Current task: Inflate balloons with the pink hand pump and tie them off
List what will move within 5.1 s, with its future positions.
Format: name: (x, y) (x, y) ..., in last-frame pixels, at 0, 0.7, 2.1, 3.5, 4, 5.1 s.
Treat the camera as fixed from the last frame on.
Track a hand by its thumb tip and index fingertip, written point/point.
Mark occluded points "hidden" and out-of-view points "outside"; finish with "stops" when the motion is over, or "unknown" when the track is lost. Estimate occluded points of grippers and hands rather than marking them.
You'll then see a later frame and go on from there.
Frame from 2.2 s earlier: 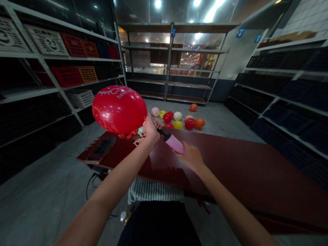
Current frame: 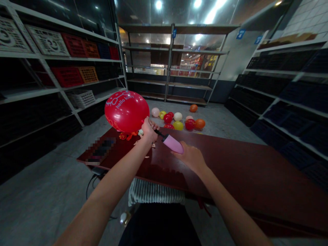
red Hello Kitty balloon: (127, 111) (124, 116) (131, 115) (183, 119) (179, 119) (186, 119)
pink hand pump: (174, 144) (189, 155) (172, 151) (184, 155) stops
left hand: (149, 117)/(149, 124) (144, 114)/(144, 121) (151, 120)/(153, 127) (173, 139)/(171, 142) (174, 140)/(172, 142) (169, 121)/(168, 122)
right hand: (172, 151)/(180, 148) (188, 162)/(193, 157) (166, 150)/(168, 146) (177, 138)/(173, 136) (175, 139)/(172, 141) (178, 135)/(174, 136)

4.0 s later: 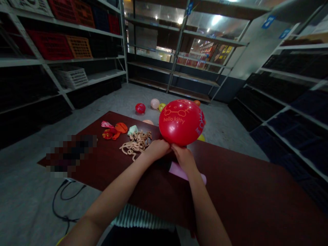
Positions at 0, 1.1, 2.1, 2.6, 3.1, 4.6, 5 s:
red Hello Kitty balloon: (181, 122) (190, 124) (189, 123) (184, 121) (184, 121) (195, 128) (200, 131)
short beige string: hidden (168, 128) (181, 141) (184, 142) (188, 143) (177, 140) (180, 143)
left hand: (172, 149)/(168, 149) (168, 128)/(166, 128) (183, 146)/(189, 140) (183, 149)/(187, 147) (184, 147)/(188, 145) (180, 137)/(178, 137) (183, 140)/(181, 140)
right hand: (172, 148)/(169, 148) (177, 144)/(172, 143) (180, 144)/(177, 142) (190, 143)/(177, 143) (192, 142)/(188, 144) (170, 150)/(168, 149) (173, 148)/(170, 150)

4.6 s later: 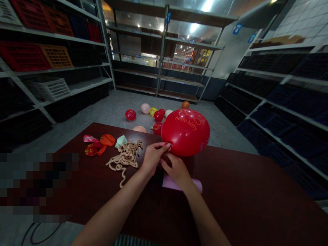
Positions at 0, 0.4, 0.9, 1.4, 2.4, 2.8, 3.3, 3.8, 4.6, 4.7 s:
red Hello Kitty balloon: (186, 132) (191, 135) (170, 121) (176, 127) (176, 128) (178, 129) (174, 128) (177, 129) (170, 126) (174, 126)
short beige string: (169, 147) (172, 150) (182, 152) (177, 153) (172, 152) (179, 162) (174, 155) (168, 147) (171, 142) (171, 141)
left hand: (171, 144)/(169, 144) (174, 147)/(173, 146) (178, 157)/(181, 156) (171, 147)/(172, 152) (170, 148)/(168, 148) (179, 163)/(178, 164) (175, 150)/(175, 149) (167, 140)/(162, 149) (174, 150)/(176, 148) (173, 149)/(174, 148)
right hand: (162, 159)/(160, 158) (166, 156)/(163, 158) (186, 146)/(186, 150) (180, 151)/(181, 159) (174, 157)/(171, 152) (180, 153)/(175, 152) (170, 157)/(169, 154) (168, 156)/(167, 156) (178, 151)/(175, 149) (177, 152)/(173, 149)

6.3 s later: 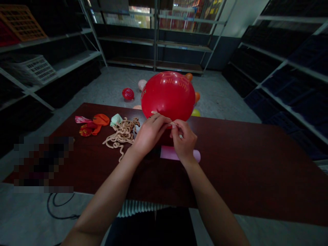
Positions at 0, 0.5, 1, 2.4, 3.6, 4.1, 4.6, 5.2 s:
red Hello Kitty balloon: (168, 96) (172, 99) (164, 100) (181, 102) (182, 104) (187, 97) (179, 95) (180, 88)
short beige string: (169, 122) (166, 119) (160, 118) (160, 115) (160, 119) (156, 117) stops
left hand: (170, 124)/(172, 124) (169, 124)/(171, 121) (167, 126)/(163, 126) (157, 112)/(157, 108) (158, 111)/(155, 118) (150, 105)/(151, 112) (153, 107)/(159, 116) (150, 106)/(156, 116)
right hand: (175, 125)/(172, 124) (171, 125)/(170, 124) (168, 126)/(166, 127) stops

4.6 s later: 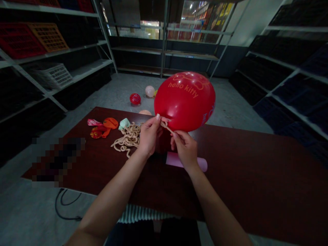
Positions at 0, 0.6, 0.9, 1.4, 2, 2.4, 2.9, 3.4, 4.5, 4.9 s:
red Hello Kitty balloon: (184, 101) (187, 93) (187, 92) (130, 105) stops
pink hand pump: (177, 161) (177, 161) (177, 161) (177, 161) (177, 161) (182, 157) (176, 158) (173, 156) (166, 169) (166, 168)
short beige string: (165, 124) (164, 123) (179, 121) hidden hidden hidden hidden hidden hidden hidden
pale mint green balloon: (125, 124) (125, 124) (125, 124) (125, 124) (125, 124) (125, 124) (127, 123) (120, 120) (131, 125) (132, 125)
left hand: (161, 114)/(167, 122) (158, 113)/(164, 123) (181, 122)/(186, 126) (176, 122)/(176, 114) (135, 139)/(138, 134) (124, 133)/(124, 128) (124, 127)/(121, 127) (115, 121)/(115, 123) (128, 122)/(130, 121) (134, 125)/(135, 124)
right hand: (174, 133)/(170, 135) (174, 133)/(170, 134) (179, 130)/(178, 124) (186, 132)/(186, 127) (179, 133)/(175, 132) (172, 163)/(170, 154) (163, 142)/(162, 146) (164, 140)/(162, 143) (151, 151)/(149, 159) (153, 150)/(150, 159)

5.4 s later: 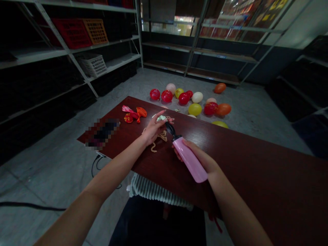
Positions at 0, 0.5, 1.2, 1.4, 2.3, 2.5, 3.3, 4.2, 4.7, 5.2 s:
pink hand pump: (190, 160) (190, 159) (186, 161) (186, 161) (184, 159) (185, 159) (178, 148) (201, 136) (204, 136) (198, 138)
pale mint green balloon: (162, 119) (160, 117) (160, 118) (160, 118) (168, 115) (164, 113) (143, 118) (140, 90) (170, 105) (146, 101)
left hand: (167, 119)/(165, 111) (167, 119)/(161, 109) (164, 115)/(159, 109) (165, 116)/(160, 112) (162, 114)/(167, 124) (163, 113)/(173, 120) (154, 106)/(157, 122) (152, 83)/(157, 99) (182, 102)/(187, 117) (158, 94)/(163, 110)
right hand: (181, 140)/(175, 148) (181, 138)/(175, 147) (179, 139)/(171, 147) (178, 139)/(170, 147) (180, 138)/(172, 146) (179, 139)/(172, 147) (175, 158)/(178, 146) (201, 143)/(204, 133) (205, 142)/(209, 134) (198, 142)/(202, 135)

